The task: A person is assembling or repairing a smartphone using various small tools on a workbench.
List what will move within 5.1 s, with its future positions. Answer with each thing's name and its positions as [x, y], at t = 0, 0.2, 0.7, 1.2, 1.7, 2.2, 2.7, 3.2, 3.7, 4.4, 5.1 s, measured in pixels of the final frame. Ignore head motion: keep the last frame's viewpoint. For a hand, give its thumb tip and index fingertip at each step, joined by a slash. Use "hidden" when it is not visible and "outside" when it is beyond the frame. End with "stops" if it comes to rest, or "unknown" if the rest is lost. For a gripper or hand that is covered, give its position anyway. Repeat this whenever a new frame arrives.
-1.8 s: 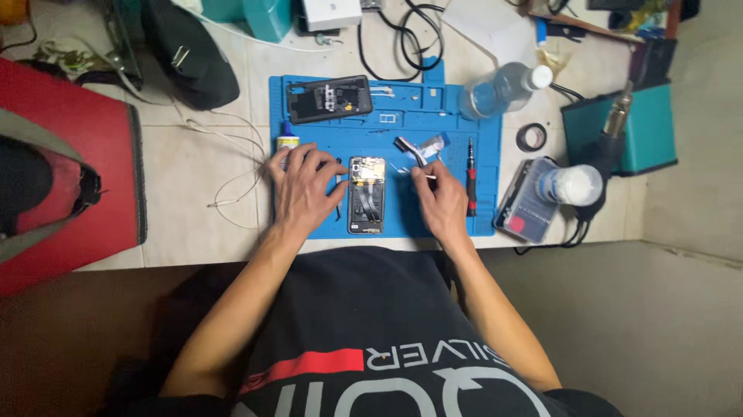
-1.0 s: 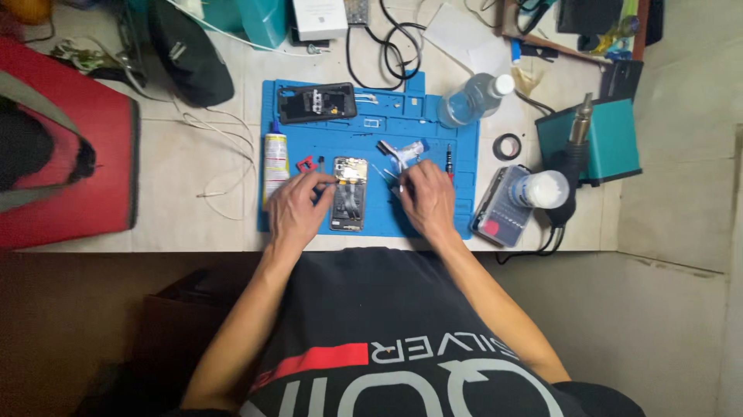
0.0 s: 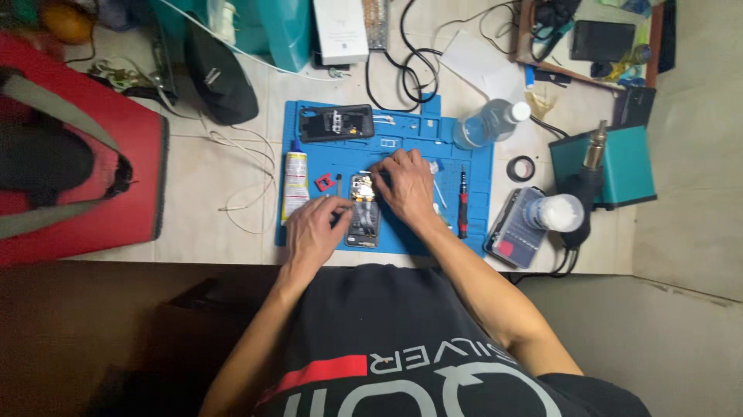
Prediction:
opened smartphone with exposed circuit board: [365, 210] [365, 210] [365, 210] [368, 207] [368, 205] [386, 182] [384, 186] [377, 179] [359, 173] [350, 184] [363, 182]
small syringe with green needle hub: [418, 209] [418, 209] [418, 209] [418, 209] [418, 209] [418, 209] [418, 209] [418, 209] [418, 209] [417, 209] [458, 175]
white cotton swab: [374, 171] [367, 160] [369, 153] [369, 153] [369, 153] [369, 153] [369, 153] [369, 153] [369, 153] [369, 153] hidden
left hand: [349, 213]/[349, 207] [347, 214]/[348, 207] [351, 214]/[354, 202] [352, 211]/[351, 196] [352, 207]/[351, 191] [361, 178]/[361, 173] [373, 169]/[368, 181] [362, 162]/[368, 168] [339, 162]/[344, 164] [331, 170]/[335, 175] [344, 167]/[347, 176]
right hand: [374, 177]/[378, 174] [368, 169]/[371, 166] [392, 193]/[396, 172] [384, 214]/[389, 202] [383, 209]/[383, 201] [404, 185]/[400, 168] [407, 187]/[402, 172] [401, 181]/[398, 163] [429, 194]/[434, 204] [418, 207]/[426, 207] [457, 176]/[452, 167]

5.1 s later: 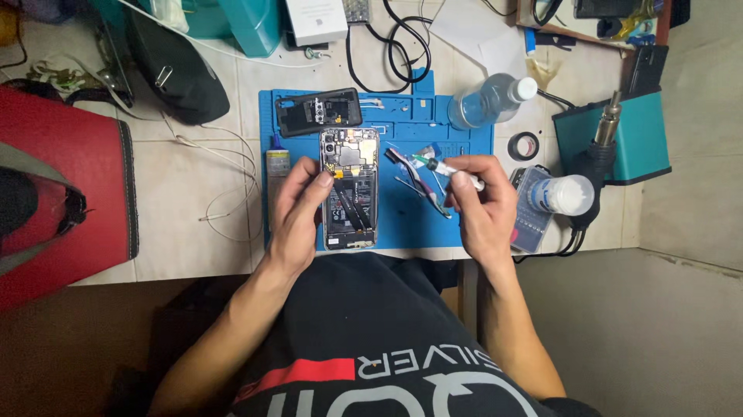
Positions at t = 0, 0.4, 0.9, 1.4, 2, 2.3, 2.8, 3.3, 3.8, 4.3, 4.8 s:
opened smartphone with exposed circuit board: [349, 189] [352, 193] [351, 192] [351, 191] [357, 189] [360, 191] [358, 189] [349, 182] [344, 176] [360, 167] [354, 165]
small syringe with green needle hub: [454, 174] [428, 188] [421, 188] [422, 188] [427, 192] [408, 195] [404, 193] [439, 181] [389, 208] [384, 229] [384, 229]
left hand: [326, 176]/[331, 184] [329, 179]/[335, 184] [325, 179]/[332, 183] [324, 180]/[331, 184] [329, 175]/[336, 179] [331, 179]/[338, 182] [331, 178]/[338, 180] [322, 172]/[325, 173] [320, 165]/[324, 166] [340, 156]/[345, 162] [332, 161]/[335, 165]
right hand: [453, 175]/[447, 164] [449, 184]/[442, 177] [441, 183]/[437, 178] [439, 184]/[437, 180] [447, 191]/[444, 184] [433, 194]/[425, 189] [428, 193]/[421, 187] [442, 186]/[456, 182] [390, 214]/[400, 212] [428, 201]/[438, 197] [437, 201]/[434, 190]

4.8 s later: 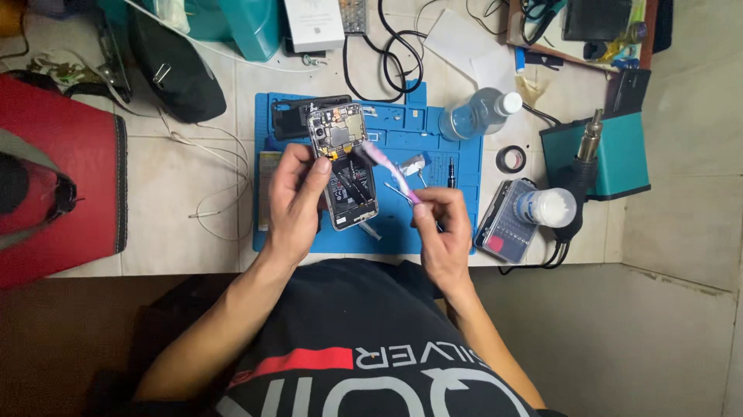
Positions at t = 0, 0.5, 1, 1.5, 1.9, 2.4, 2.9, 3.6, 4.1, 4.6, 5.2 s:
pink and white toothbrush: [402, 182] [390, 182] [386, 185] [381, 191] [383, 189] [379, 190] [411, 172] [395, 228] hidden hidden hidden
white cotton swab: [398, 191] [398, 191] [398, 191] [398, 191] [398, 191] [398, 191] [398, 191] [395, 197] [374, 189] [353, 189] [353, 190]
right hand: [423, 204]/[421, 194] [408, 204]/[409, 198] [406, 205]/[408, 199] [405, 211]/[403, 201] [404, 209]/[404, 200] [401, 208]/[401, 199] [412, 195]/[425, 190] [396, 201]/[402, 197] [371, 192]/[377, 187] [348, 187]/[353, 185] [350, 185]/[353, 184]

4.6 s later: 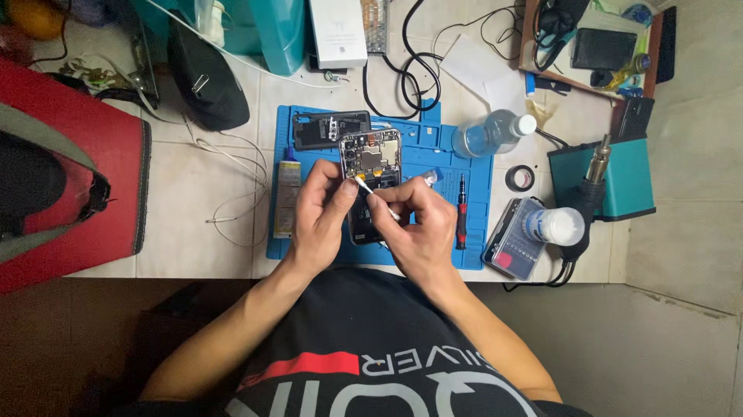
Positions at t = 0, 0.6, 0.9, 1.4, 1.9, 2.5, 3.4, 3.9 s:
opened smartphone with exposed circuit board: [373, 186] [375, 187] [373, 188] [372, 188] [353, 175] [358, 174] stops
pink and white toothbrush: hidden hidden hidden hidden [400, 231] [391, 233] [401, 190] [402, 192]
white cotton swab: [377, 198] [377, 199] [380, 198] [389, 192] [414, 186] [408, 197] [398, 216] [398, 216]
left hand: [351, 181]/[355, 186] [352, 181]/[355, 184] [351, 182]/[354, 186] [352, 183]/[353, 188] [333, 172]/[335, 178] [338, 165]/[340, 171] [342, 168]/[342, 173] [344, 169]/[344, 174]
right hand: [372, 196]/[377, 195] [373, 195]/[377, 194] [378, 196]/[381, 193] [384, 191]/[388, 190] [411, 182]/[415, 187] [381, 225]/[395, 222] [420, 203]/[413, 208] [421, 203]/[416, 209]

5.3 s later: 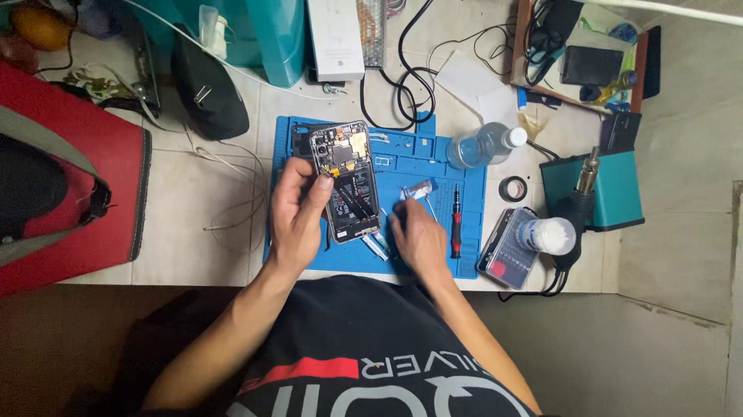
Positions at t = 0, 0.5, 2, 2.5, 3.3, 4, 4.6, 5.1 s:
opened smartphone with exposed circuit board: [346, 182] [346, 181] [362, 190] [365, 192] [330, 178] [324, 183] [336, 187] [349, 193]
white cotton swab: [391, 219] [390, 222] [374, 188] [371, 197] [390, 214] [387, 220] stops
left hand: [326, 176]/[327, 183] [325, 174]/[327, 182] [343, 186]/[343, 190] [346, 188]/[345, 192] [313, 169]/[315, 175] [305, 176]/[305, 181] [318, 177]/[317, 182] [331, 183]/[329, 187]
right hand: [390, 216]/[396, 214] [392, 224]/[401, 222] [383, 197]/[388, 197] [375, 204]/[382, 203] [396, 219]/[399, 217] [387, 220]/[390, 206] [338, 233]/[342, 223] [346, 206]/[351, 202]

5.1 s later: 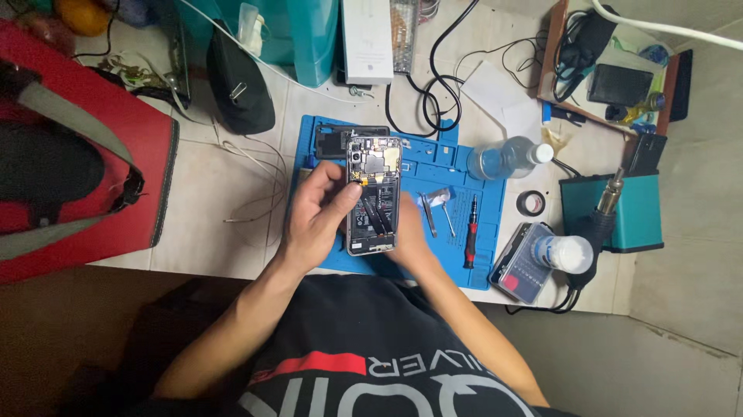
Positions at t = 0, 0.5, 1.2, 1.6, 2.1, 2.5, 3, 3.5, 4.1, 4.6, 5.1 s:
opened smartphone with exposed circuit board: [374, 195] [380, 209] [383, 210] [384, 211] stops
white cotton swab: hidden [409, 192] [401, 196] [399, 198] [403, 199] [432, 195] [416, 202] [449, 183] [456, 189] [446, 193] [461, 178]
left hand: [358, 184]/[354, 187] [369, 198]/[361, 199] [371, 201]/[364, 199] [372, 204]/[365, 200] [375, 204]/[368, 201] [371, 200]/[363, 198] [372, 202]/[364, 200] [370, 197]/[363, 196] [375, 195]/[368, 195] stops
right hand: [366, 207]/[371, 203] [408, 191]/[412, 188] [393, 196]/[398, 198] [390, 198]/[396, 201] [397, 198]/[401, 201] [427, 190]/[429, 193] [406, 199]/[414, 201] [447, 182]/[446, 183] [455, 186]/[459, 189] [440, 188]/[446, 194] [461, 175]/[463, 176]

